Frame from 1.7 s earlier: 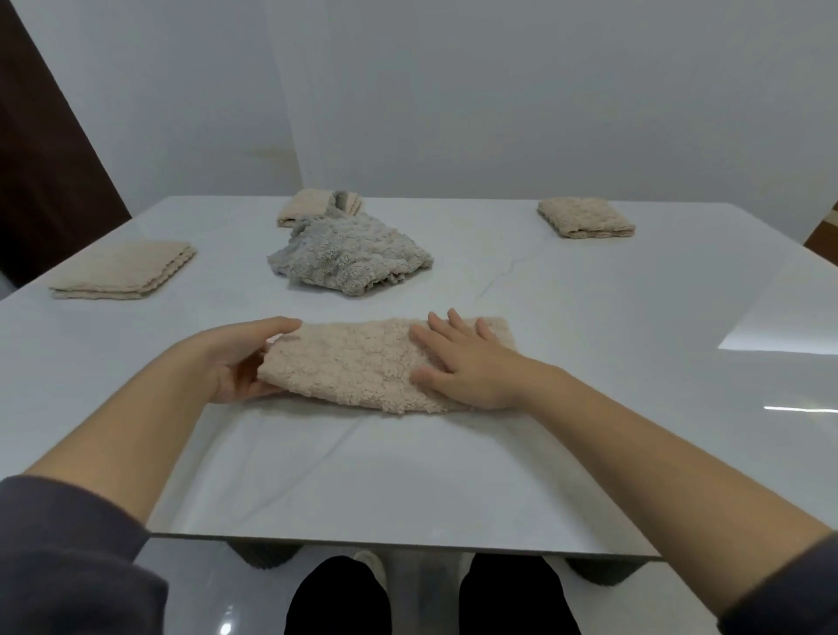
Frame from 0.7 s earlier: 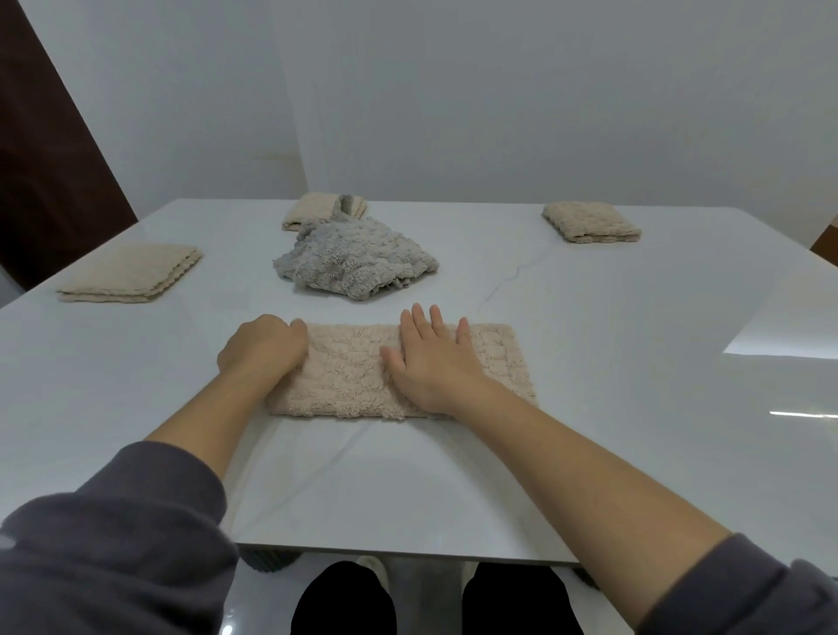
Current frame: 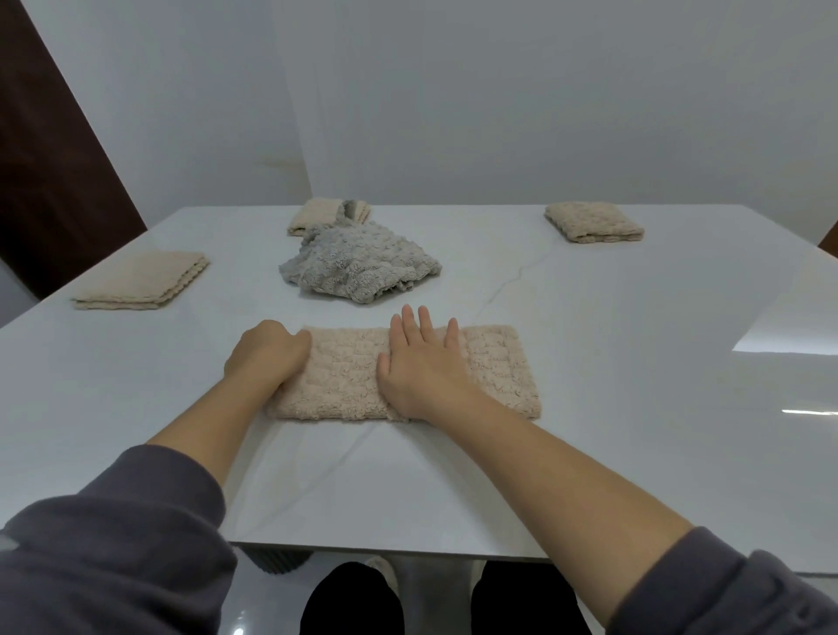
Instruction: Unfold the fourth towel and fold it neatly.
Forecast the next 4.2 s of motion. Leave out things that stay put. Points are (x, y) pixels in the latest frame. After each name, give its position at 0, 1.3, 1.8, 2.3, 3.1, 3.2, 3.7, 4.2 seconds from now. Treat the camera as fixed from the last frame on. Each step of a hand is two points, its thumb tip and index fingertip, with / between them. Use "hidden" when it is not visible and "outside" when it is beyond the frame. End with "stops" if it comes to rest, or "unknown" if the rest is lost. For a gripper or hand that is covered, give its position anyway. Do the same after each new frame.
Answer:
beige textured towel: (402, 373) (475, 365) (480, 365) (467, 383) (452, 408) (453, 416) (444, 390) (449, 394)
left hand: (300, 330)/(287, 356) (464, 356)/(452, 316) (476, 337)/(467, 298) (435, 337)/(436, 333) (421, 366)/(409, 379) (422, 374)/(411, 384) (405, 361)/(395, 369) (405, 363)/(392, 360)
right hand: (384, 350)/(398, 312) (505, 341)/(507, 339) (499, 336)/(498, 337) (485, 329)/(473, 328) (526, 354)/(522, 378) (513, 377)/(513, 399) (498, 353)/(503, 375) (509, 375)/(507, 391)

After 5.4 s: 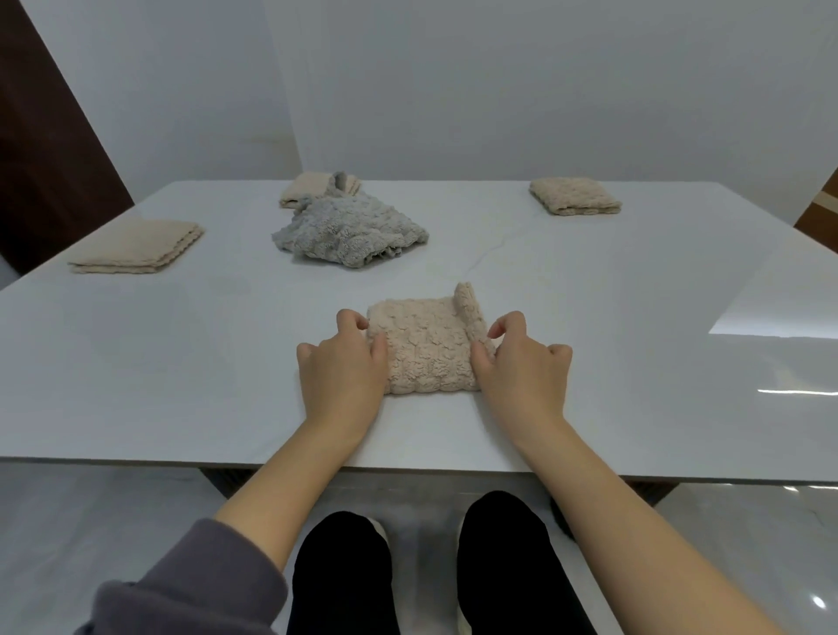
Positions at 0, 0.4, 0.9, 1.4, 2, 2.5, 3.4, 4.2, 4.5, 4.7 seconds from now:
beige textured towel: (426, 344) (434, 343) (435, 342) (437, 342) (434, 339) (429, 341) (436, 332) (439, 299) (446, 318) (440, 322)
left hand: (375, 323)/(365, 323) (396, 305)/(367, 276) (447, 334)/(437, 296) (447, 336)/(433, 296) (437, 283)/(440, 281) (392, 289)/(382, 300) (423, 305)/(406, 286) (401, 260)/(371, 249) (405, 284)/(404, 265) (403, 300)/(402, 289)
right hand: (485, 333)/(496, 334) (481, 330)/(495, 333) (480, 329)/(499, 335) (477, 310)/(481, 297) (465, 281)/(470, 267) (466, 284)/(467, 274) (484, 305)/(480, 278) (463, 276)/(469, 276) (458, 270)/(471, 285) (445, 274)/(455, 284)

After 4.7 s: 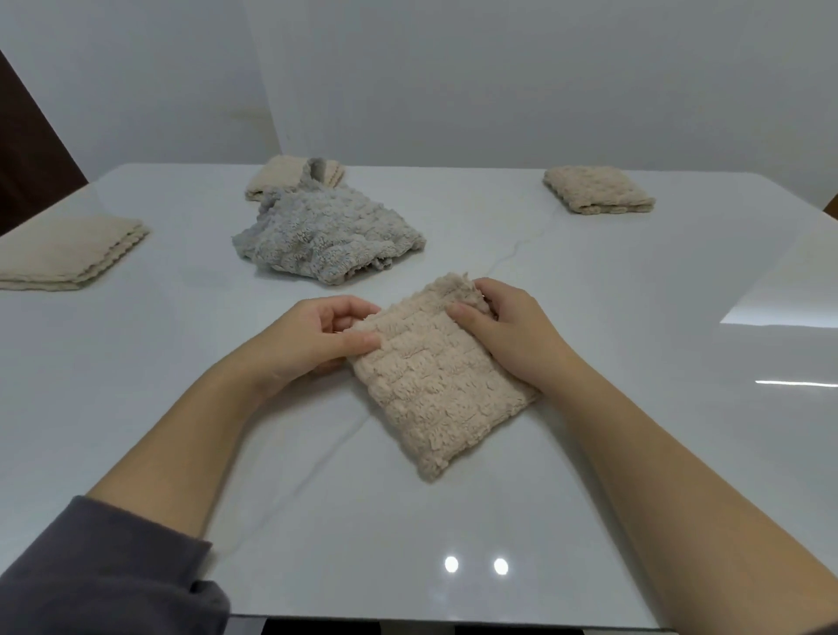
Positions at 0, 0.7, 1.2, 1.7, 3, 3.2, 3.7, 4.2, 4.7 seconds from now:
beige textured towel: (441, 371) (438, 378) (442, 337) (444, 327) (446, 330) (446, 337) (446, 335) (449, 337) (437, 334)
left hand: (393, 350)/(391, 325) (385, 358)/(360, 361) (378, 315)/(370, 288) (397, 375)/(374, 328) (387, 361)/(373, 325) (391, 383)/(391, 322) (388, 310)/(381, 261) (441, 319)/(410, 279) (379, 280)/(385, 302)
right hand: (448, 303)/(461, 318) (442, 311)/(442, 312) (469, 288)/(475, 300) (483, 280)/(490, 289) (486, 282)/(489, 294) (481, 284)/(486, 296) (477, 285)/(486, 298) (476, 290)/(488, 280) (472, 283)/(475, 289)

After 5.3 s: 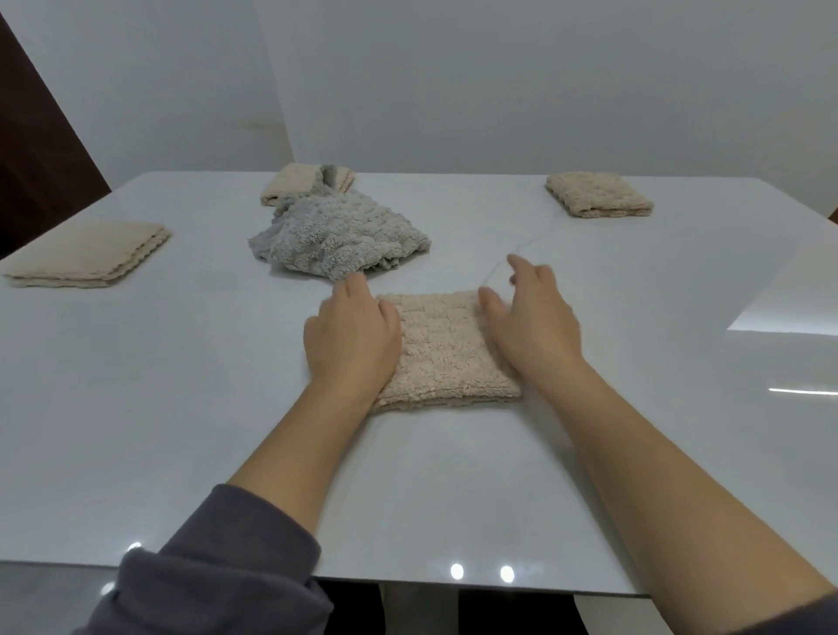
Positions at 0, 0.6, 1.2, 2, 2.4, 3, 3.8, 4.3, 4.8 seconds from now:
beige textured towel: (441, 350) (431, 360) (442, 371) (430, 363) (430, 361) (470, 333) (734, 294) outside outside
left hand: (373, 294)/(357, 281) (411, 334)/(399, 295) (421, 350)/(405, 306) (415, 333)/(413, 290) (417, 344)/(400, 303) (419, 291)/(412, 285) (615, 284)/(609, 274) (765, 283)/(744, 280) outside/(805, 282)
right hand: (490, 282)/(511, 250) (446, 336)/(447, 296) (447, 353)/(451, 309) (428, 341)/(431, 300) (434, 345)/(434, 303) (482, 291)/(499, 274) (692, 261)/(695, 248) (831, 261)/outside outside

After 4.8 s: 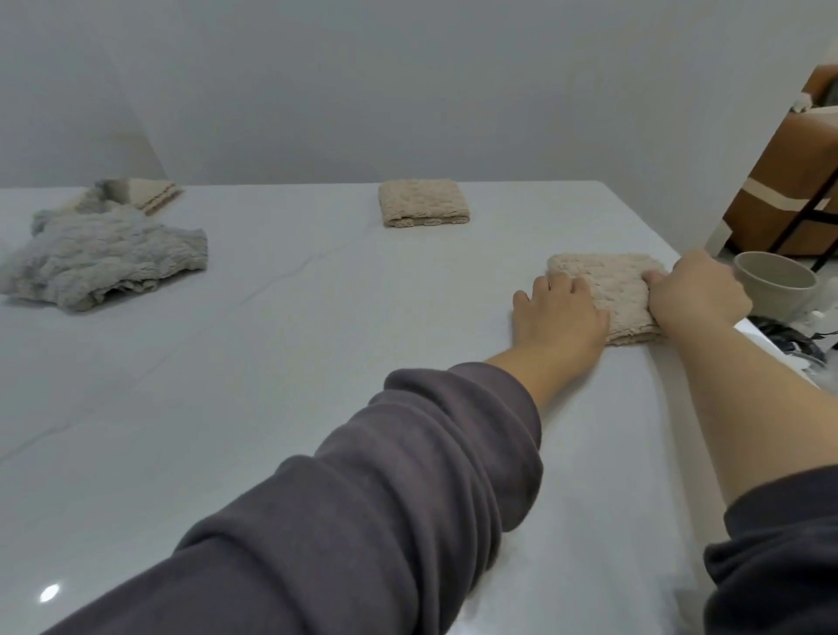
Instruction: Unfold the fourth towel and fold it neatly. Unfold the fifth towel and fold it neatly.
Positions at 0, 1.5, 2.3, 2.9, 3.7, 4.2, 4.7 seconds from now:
gray textured towel: (102, 259) (102, 259) (99, 266) (76, 267) (121, 345) (136, 388) (173, 384)
left hand: (595, 302)/(572, 288) (110, 334)/(118, 288) (51, 267)/(45, 249) (64, 298)/(74, 280) outside outside (88, 384)/(83, 331)
right hand: (654, 269)/(686, 276) (230, 295)/(256, 276) (149, 295)/(146, 291) (129, 298)/(125, 280) (228, 372)/(220, 363) (241, 359)/(198, 355) (150, 361)/(202, 316)

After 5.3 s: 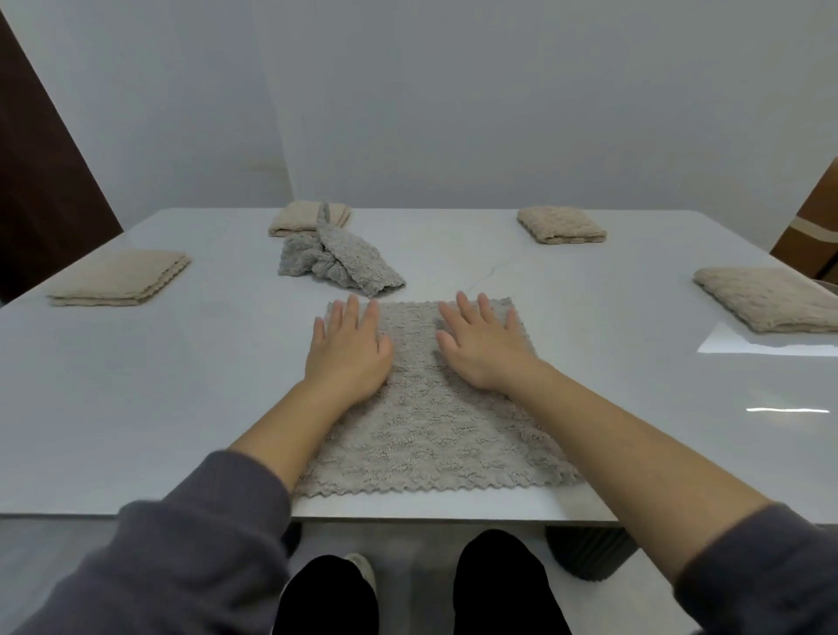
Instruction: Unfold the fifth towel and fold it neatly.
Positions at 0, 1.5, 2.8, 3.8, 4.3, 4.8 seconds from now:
gray textured towel: (426, 389) (422, 389) (421, 390) (425, 391) (423, 402) (420, 367)
left hand: (384, 331)/(371, 296) (362, 391)/(340, 347) (396, 427)/(379, 366) (321, 469)/(352, 443) (314, 404)/(317, 417) (320, 336)/(324, 333)
right hand: (439, 329)/(443, 299) (481, 317)/(499, 292) (462, 426)/(465, 368) (549, 449)/(509, 417) (540, 389)/(533, 399) (501, 309)/(495, 319)

